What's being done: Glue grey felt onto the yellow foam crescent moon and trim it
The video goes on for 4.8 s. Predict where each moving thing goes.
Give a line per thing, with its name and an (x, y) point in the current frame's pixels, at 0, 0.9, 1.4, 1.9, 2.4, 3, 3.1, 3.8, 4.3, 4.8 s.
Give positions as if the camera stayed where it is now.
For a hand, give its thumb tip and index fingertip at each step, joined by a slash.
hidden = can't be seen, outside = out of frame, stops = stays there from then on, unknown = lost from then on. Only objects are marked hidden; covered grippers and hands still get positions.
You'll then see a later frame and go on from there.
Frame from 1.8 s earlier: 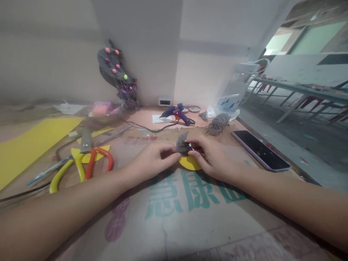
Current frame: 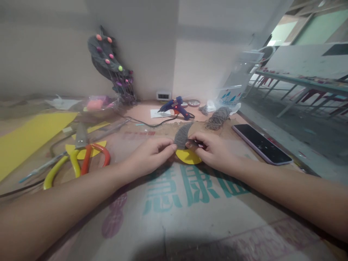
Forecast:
small dark metal thread snips: (197, 144) (188, 145) (188, 145) (187, 145) (186, 145) (185, 145) (186, 146) (189, 144) (186, 146) (186, 146)
right hand: (191, 146)/(189, 148) (189, 147)/(182, 144) (188, 147)/(183, 143) (188, 147)/(184, 144) (188, 147)/(185, 144) (189, 147)/(184, 147) (189, 147)/(184, 146) (188, 145)/(185, 142) (187, 147)/(183, 143) (187, 147)/(183, 145)

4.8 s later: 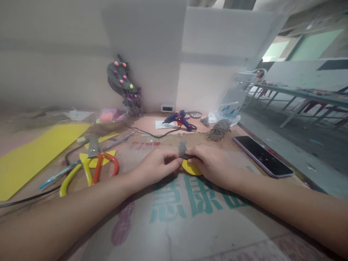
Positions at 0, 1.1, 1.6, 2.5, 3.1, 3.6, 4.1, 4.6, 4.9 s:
yellow foam crescent partly covered in grey yarn: (186, 159) (187, 157) (187, 157) (192, 163) (192, 163) (190, 165) (191, 164) (192, 164) (191, 161)
small dark metal thread snips: (189, 157) (201, 158) (202, 156) (205, 148) (204, 149) stops
left hand: (182, 161)/(179, 172) (181, 154)/(176, 167) (182, 159)/(180, 165) (184, 163)/(186, 167) (185, 163)/(183, 169) (182, 157)/(177, 168) (185, 166)/(181, 170) stops
right hand: (190, 158)/(186, 156) (191, 158)/(191, 162) (190, 155)/(194, 162) (189, 150)/(197, 155) (187, 150)/(197, 157) (188, 153)/(200, 162) (189, 150)/(201, 159) (188, 150)/(194, 159) (189, 150)/(198, 160)

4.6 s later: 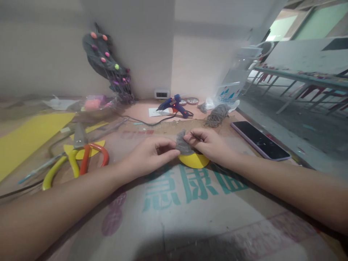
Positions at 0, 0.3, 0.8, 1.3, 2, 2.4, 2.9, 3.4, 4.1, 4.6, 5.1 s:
yellow foam crescent partly covered in grey yarn: (187, 151) (186, 148) (186, 149) (185, 150) (186, 149) (186, 149) (181, 143) stops
small dark metal thread snips: (197, 137) (198, 136) (198, 139) (197, 140) (198, 140) (196, 140) (187, 142) (186, 140) (185, 142) stops
left hand: (179, 152)/(175, 159) (178, 150)/(176, 156) (180, 150)/(177, 156) (178, 148)/(173, 159) (180, 150)/(179, 136) (179, 152)/(183, 144) (176, 146)/(181, 133) (176, 146)/(181, 132) (175, 148)/(182, 133) stops
right hand: (183, 137)/(190, 146) (184, 137)/(194, 147) (184, 139)/(192, 148) (184, 140)/(194, 148) (184, 138)/(193, 147) (183, 139)/(192, 147) (191, 147)/(179, 134) (189, 143)/(181, 138) (188, 142)/(183, 143) stops

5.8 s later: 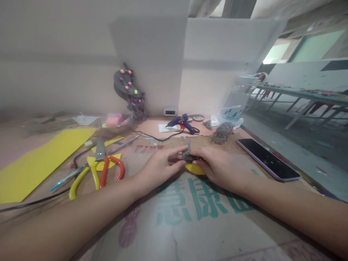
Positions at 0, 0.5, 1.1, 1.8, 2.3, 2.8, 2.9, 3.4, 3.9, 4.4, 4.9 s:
small dark metal thread snips: (194, 158) (193, 158) (200, 156) (202, 164) (203, 161) (202, 160) (202, 161) (204, 161) (204, 162) (206, 160) (203, 157)
left hand: (185, 163)/(189, 148) (185, 163)/(190, 148) (184, 162)/(187, 140) (186, 159)/(181, 164) (186, 156)/(181, 163) (184, 154)/(180, 164) (185, 157)/(181, 165) (185, 158)/(182, 165) (185, 161)/(182, 166) (188, 164)/(187, 152) (187, 162)/(190, 150)
right hand: (197, 158)/(190, 157) (197, 158)/(191, 158) (195, 161)/(194, 154) (197, 163)/(193, 163) (195, 161)/(192, 160) (195, 160)/(192, 160) (195, 161)/(192, 161) (193, 160)/(194, 163) (194, 162)/(194, 165) (194, 160)/(196, 165) (200, 161)/(196, 153)

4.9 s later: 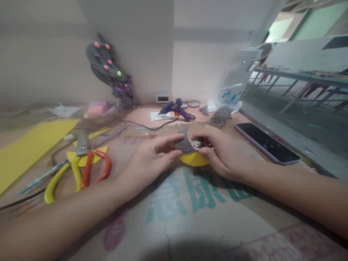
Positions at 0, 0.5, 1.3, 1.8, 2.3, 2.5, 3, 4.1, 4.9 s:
small dark metal thread snips: (199, 144) (193, 147) (192, 148) (192, 147) (192, 147) (191, 148) (192, 148) (191, 148) (200, 147)
left hand: (181, 151)/(184, 137) (179, 151)/(182, 141) (181, 151)/(184, 143) (181, 152)/(183, 142) (181, 153)/(186, 143) (181, 152)/(185, 143) (181, 152)/(185, 142) (182, 152)/(185, 140) (179, 147)/(181, 128)

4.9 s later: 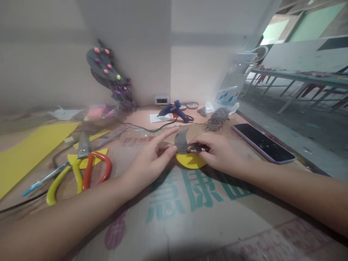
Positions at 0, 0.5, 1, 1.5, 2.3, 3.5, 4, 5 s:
small dark metal thread snips: (198, 148) (198, 147) (201, 141) (190, 150) (189, 151) (188, 152) (187, 150) (193, 142)
left hand: (177, 148)/(179, 130) (176, 151)/(185, 141) (181, 155)/(184, 140) (181, 154)/(181, 139) (181, 156)/(183, 140) stops
right hand: (200, 150)/(189, 148) (189, 149)/(188, 151) (191, 146)/(190, 139) (192, 154)/(185, 148) (190, 152)/(187, 149) (191, 154)/(189, 152) (191, 152)/(188, 149) (192, 147)/(189, 139)

